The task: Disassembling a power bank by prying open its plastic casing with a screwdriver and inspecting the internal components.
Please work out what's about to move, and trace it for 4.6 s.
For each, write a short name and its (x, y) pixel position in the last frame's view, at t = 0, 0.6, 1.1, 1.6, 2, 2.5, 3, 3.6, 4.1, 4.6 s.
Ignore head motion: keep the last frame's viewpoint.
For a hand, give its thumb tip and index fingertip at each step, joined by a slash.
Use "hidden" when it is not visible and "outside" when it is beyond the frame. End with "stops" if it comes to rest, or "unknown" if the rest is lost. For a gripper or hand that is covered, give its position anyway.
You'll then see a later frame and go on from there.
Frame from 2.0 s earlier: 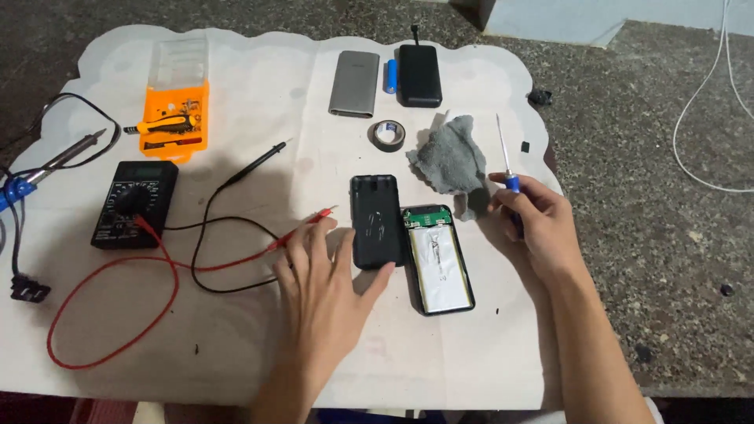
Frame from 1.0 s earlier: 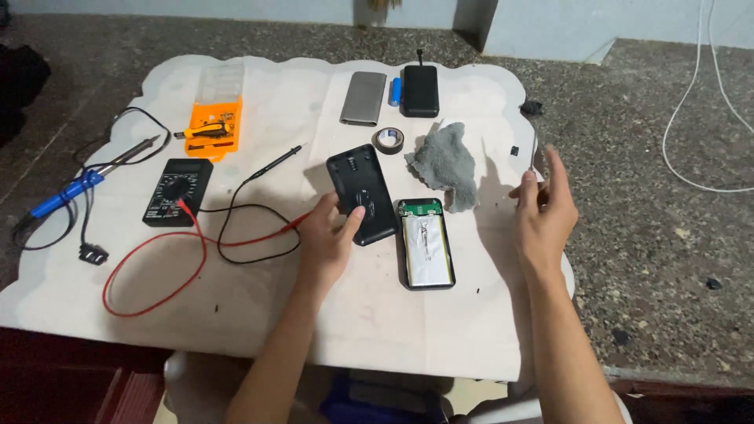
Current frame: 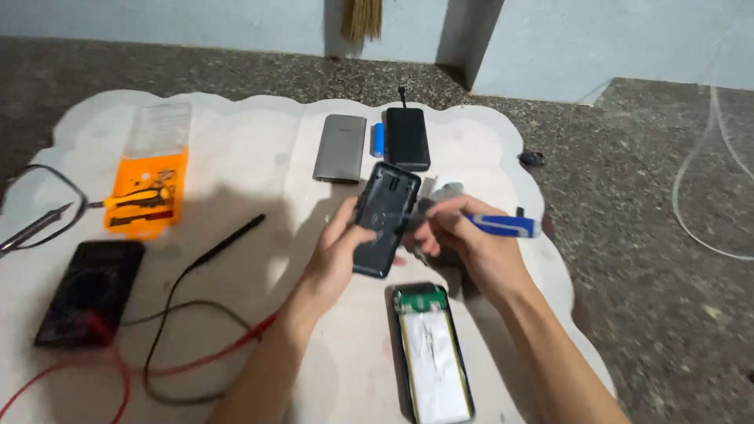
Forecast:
black plastic power bank cover: (384, 220) (384, 187) (382, 196) (380, 194) (377, 189) (368, 185) (367, 187) (355, 171) (351, 174) (348, 177)
blue-handled screwdriver: (469, 221) (490, 189) (524, 206) (500, 216) stops
grey cleaning cloth: (445, 200) (445, 200) (445, 200) (443, 202) (467, 200) (401, 164) (397, 172) (374, 189) (382, 162) (376, 162)
left hand: (376, 228)/(381, 199) (351, 156)/(411, 187) (353, 170)/(408, 184) (348, 166)/(406, 177) (345, 164)/(404, 172) (349, 162)/(383, 157) (349, 167)/(366, 153) (337, 167)/(354, 161) (338, 162)/(364, 154) (327, 166)/(355, 160)
right hand: (435, 213)/(426, 215) (457, 174)/(454, 186) (510, 192)/(509, 176) (408, 230)/(430, 184) (481, 181)/(483, 176) (390, 142)/(392, 137) (393, 168)/(392, 166) (373, 173)/(368, 165) (370, 196)/(370, 159) (368, 195)/(366, 150)

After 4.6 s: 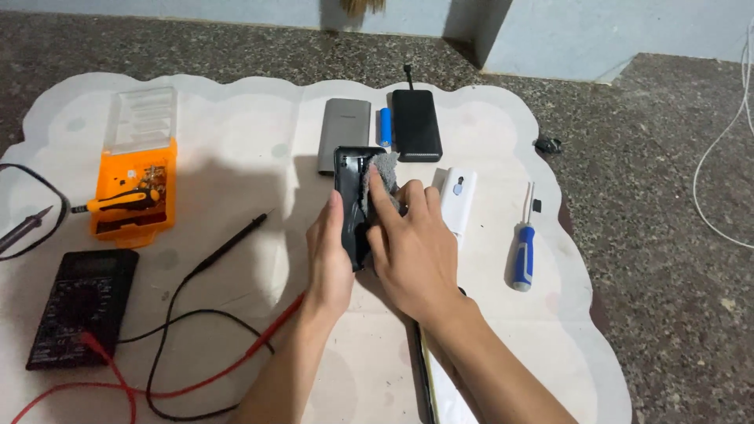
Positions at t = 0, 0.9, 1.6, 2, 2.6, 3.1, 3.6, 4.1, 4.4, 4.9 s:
grey cleaning cloth: (382, 179) (361, 209) (367, 200) (368, 202) (362, 208) (372, 205) (373, 220) (368, 224) (371, 215) (368, 221)
left hand: (331, 193)/(360, 180) (317, 203)/(340, 194) (341, 193)/(354, 186) (343, 189)/(349, 182) (352, 182)/(344, 184) (370, 188)/(349, 188) (362, 195)/(337, 192) (350, 200)/(337, 189) (357, 201)/(346, 190) (347, 194)/(340, 188)
right hand: (378, 223)/(373, 170) (367, 234)/(357, 205) (371, 231)/(360, 209) (367, 231)/(361, 210) (360, 246)/(352, 224) (369, 241)/(366, 223) (362, 247)/(361, 234) (358, 254)/(356, 241) (366, 247)/(363, 225) (361, 257)/(359, 242)

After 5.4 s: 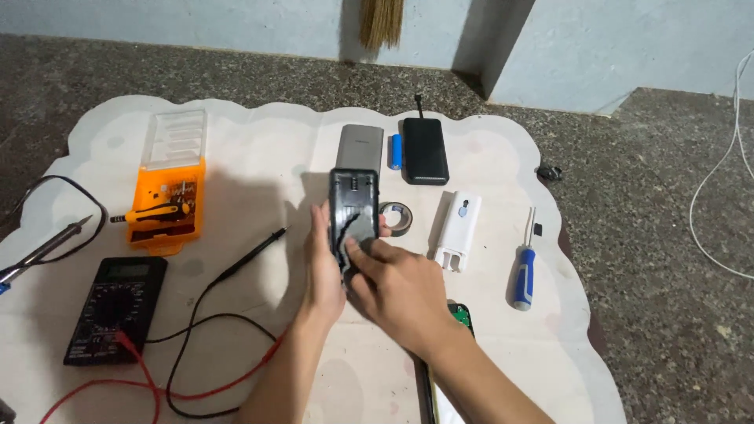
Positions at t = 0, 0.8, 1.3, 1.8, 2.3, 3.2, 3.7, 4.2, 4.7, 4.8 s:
black plastic power bank cover: (353, 218) (360, 219) (362, 218) (363, 216) (363, 221) (366, 221) (364, 224) (370, 220) (359, 219) (358, 220)
grey cleaning cloth: (358, 239) (412, 240) (383, 237) (373, 238) (370, 258) (370, 264) (377, 257) (388, 251) (420, 233) (405, 230)
left hand: (324, 202)/(355, 184) (321, 201)/(363, 196) (332, 202)/(364, 191) (336, 204)/(364, 191) (331, 204)/(360, 192) (331, 201)/(363, 192) (335, 202)/(370, 198) (331, 208)/(359, 206) (321, 199)/(375, 200) (322, 200)/(367, 198)
right hand: (356, 276)/(345, 252) (417, 206)/(406, 206) (385, 234)/(386, 218) (372, 235)/(373, 232) (369, 247)/(373, 243) (367, 251)/(371, 247) (375, 237)/(380, 232) (384, 228)/(392, 226) (431, 200)/(429, 211) (407, 212)/(409, 210)

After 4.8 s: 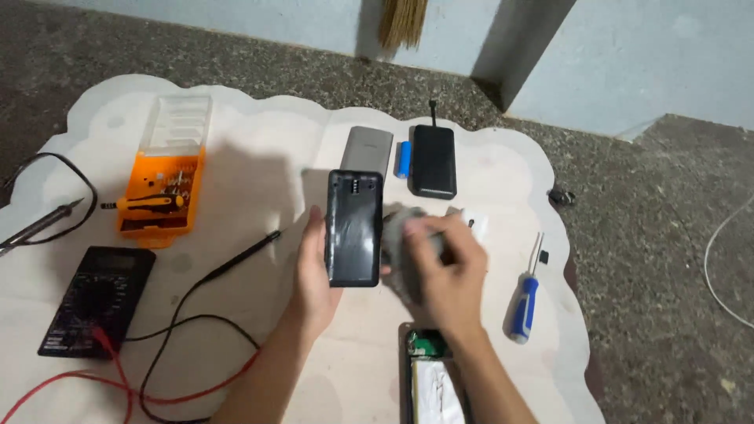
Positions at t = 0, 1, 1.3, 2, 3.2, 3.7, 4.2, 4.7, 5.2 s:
grey cleaning cloth: (403, 245) (356, 273) (366, 260) (374, 248) (383, 236) (379, 241) (368, 259) (375, 244) (371, 253)
left hand: (319, 205)/(366, 205) (326, 219)/(367, 228) (355, 223)/(360, 199) (341, 220)/(342, 215) (339, 204)/(354, 199) (338, 203)/(351, 197) (338, 205)/(353, 199) (341, 205)/(353, 198) (342, 203)/(357, 193)
right hand: (407, 227)/(409, 225) (347, 279)/(354, 267) (357, 263)/(379, 256) (361, 254)/(385, 253) (378, 240)/(399, 246) (370, 249)/(391, 251) (358, 266)/(379, 264) (367, 250)/(389, 249) (359, 253)/(388, 250)

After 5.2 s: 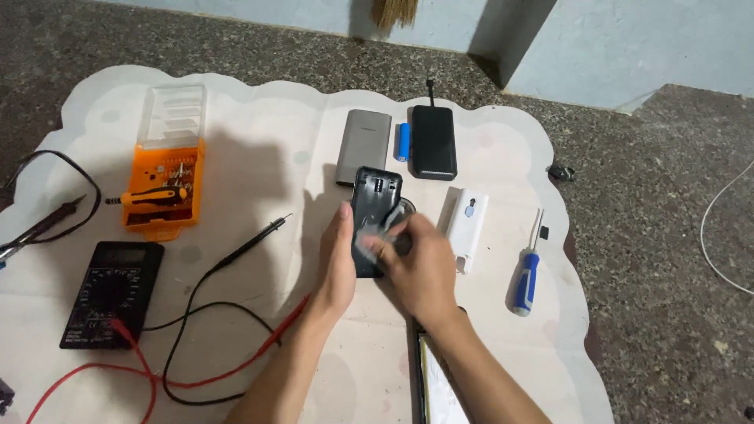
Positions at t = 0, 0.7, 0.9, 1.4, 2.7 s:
grey cleaning cloth: (376, 241) (394, 232) (379, 236) (396, 230) (388, 235)
left hand: (348, 195)/(360, 184) (356, 205)/(359, 198) (358, 207)/(359, 201) (360, 209)/(358, 208) (354, 208)/(357, 206)
right hand: (364, 242)/(392, 239) (382, 223)/(411, 231) (365, 236)/(394, 242) (386, 220)/(412, 228) (378, 223)/(403, 232)

